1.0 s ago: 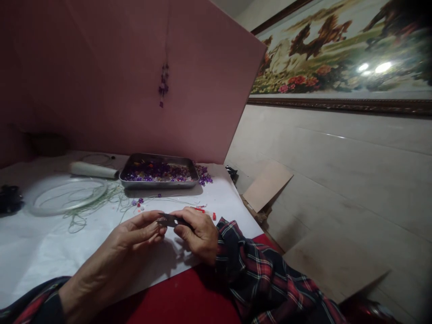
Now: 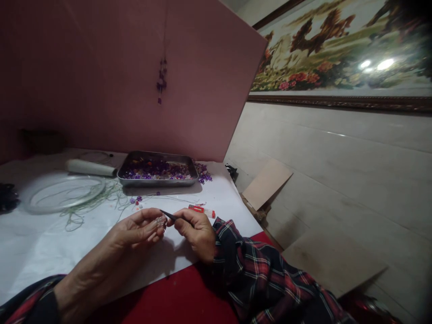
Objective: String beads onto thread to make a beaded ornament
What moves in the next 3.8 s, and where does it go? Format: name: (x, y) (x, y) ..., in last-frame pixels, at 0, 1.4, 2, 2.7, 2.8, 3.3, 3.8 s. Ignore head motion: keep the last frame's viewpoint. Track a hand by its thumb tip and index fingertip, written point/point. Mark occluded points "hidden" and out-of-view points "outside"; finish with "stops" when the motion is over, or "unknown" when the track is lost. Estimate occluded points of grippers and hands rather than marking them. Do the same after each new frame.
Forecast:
blue thread snips: (173, 217) (170, 221) (208, 189) (216, 197) stops
clear bead cluster: (161, 221) (158, 222) (162, 221) (162, 221) (163, 220) (170, 216) (163, 218)
left hand: (164, 229)/(161, 213) (162, 225)/(164, 221) (164, 225)/(163, 214) (163, 225)/(164, 216) (165, 221)/(164, 215) (133, 188)/(131, 187) (155, 192)/(157, 197)
right hand: (174, 221)/(166, 226) (170, 228)/(164, 220) (205, 194)/(206, 188) (183, 208)/(176, 210) (166, 225)/(164, 219) (167, 219)/(167, 217) (163, 220)/(166, 219)

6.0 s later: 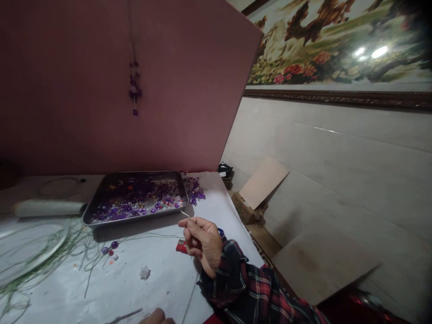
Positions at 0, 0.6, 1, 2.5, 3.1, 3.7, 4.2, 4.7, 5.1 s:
clear bead cluster: (144, 273) (144, 273) hidden (146, 269) (136, 264) (126, 254) (130, 258) (148, 274) (154, 277)
thread with purple bead: (194, 288) (192, 298) outside outside outside (174, 323) (178, 318) outside outside
right hand: (187, 219)/(182, 225) (184, 224)/(175, 233) (163, 266)/(152, 281) (161, 275)/(163, 283) (170, 262)/(171, 270) (194, 242)/(192, 246) (187, 246)/(186, 251) (161, 273)/(162, 284) (157, 279)/(158, 286)

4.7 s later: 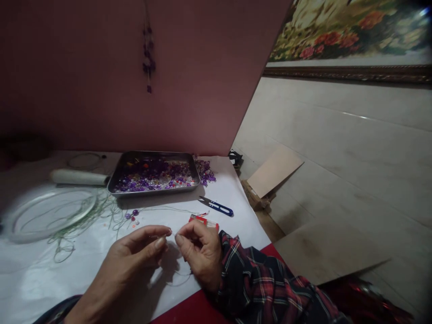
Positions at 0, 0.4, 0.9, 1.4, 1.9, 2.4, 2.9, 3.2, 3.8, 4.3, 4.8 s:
left hand: (168, 238)/(167, 233) (173, 241)/(173, 241) (168, 238)/(168, 239) (173, 242)/(171, 235) (172, 242)/(166, 247) (170, 239)/(168, 243) (169, 237)/(167, 244) (165, 232)/(168, 233) (165, 239)/(165, 231) (167, 241)/(165, 229) (165, 238)/(158, 227)
right hand: (177, 237)/(178, 246) (173, 242)/(174, 247) (173, 243)/(174, 249) (172, 245)/(175, 249) (171, 246)/(172, 250) (172, 243)/(172, 248) (174, 241)/(174, 247) (177, 242)/(176, 249) (178, 245)/(179, 254) (178, 246)/(179, 254) (184, 245)/(184, 253)

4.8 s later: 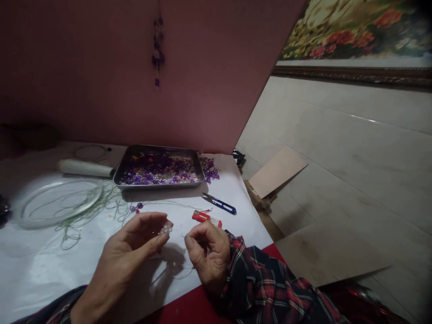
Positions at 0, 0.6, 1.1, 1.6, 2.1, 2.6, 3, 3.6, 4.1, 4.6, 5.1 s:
left hand: (170, 231)/(163, 220) (169, 238)/(168, 231) (172, 236)/(165, 226) (173, 236)/(169, 225) (172, 234)/(168, 223) (169, 236)/(169, 225) (168, 237)/(169, 223) (171, 233)/(168, 220) (172, 237)/(169, 225) stops

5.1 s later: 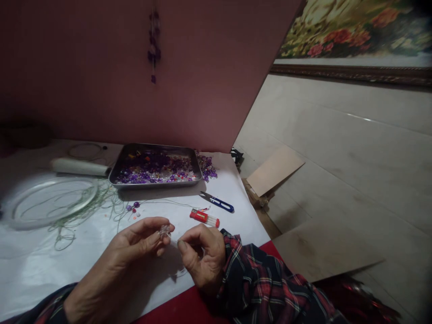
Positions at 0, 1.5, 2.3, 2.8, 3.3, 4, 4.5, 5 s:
left hand: (166, 234)/(167, 224) (170, 233)/(165, 221) (169, 235)/(164, 224) (169, 234)/(164, 225) (172, 237)/(166, 226) (171, 238)/(169, 230) (173, 240)/(166, 231) (172, 241)/(167, 229)
right hand: (181, 243)/(180, 251) (181, 243)/(180, 251) (179, 241)/(178, 250) (179, 241)/(179, 249) (179, 240)/(179, 250) (177, 233)/(182, 236) (180, 236)/(184, 240) (181, 243)/(185, 250)

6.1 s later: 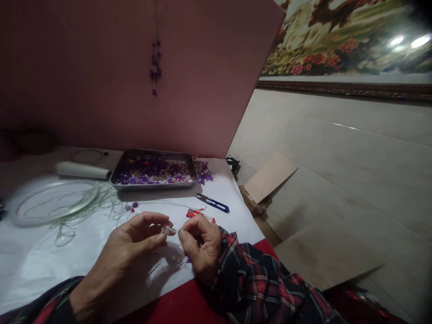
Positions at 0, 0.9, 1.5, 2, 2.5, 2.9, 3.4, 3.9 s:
left hand: (171, 232)/(167, 221) (170, 231)/(167, 220) (173, 232)/(168, 221) (174, 231)/(169, 221) (174, 232)/(168, 222) (173, 231)/(168, 222) (169, 228)/(167, 220) (174, 231)/(171, 237)
right hand: (180, 233)/(184, 241) (179, 235)/(183, 242) (177, 232)/(181, 242) (177, 233)/(181, 241) (177, 233)/(181, 242) (177, 234)/(181, 243) (179, 234)/(183, 242) (173, 237)/(177, 247)

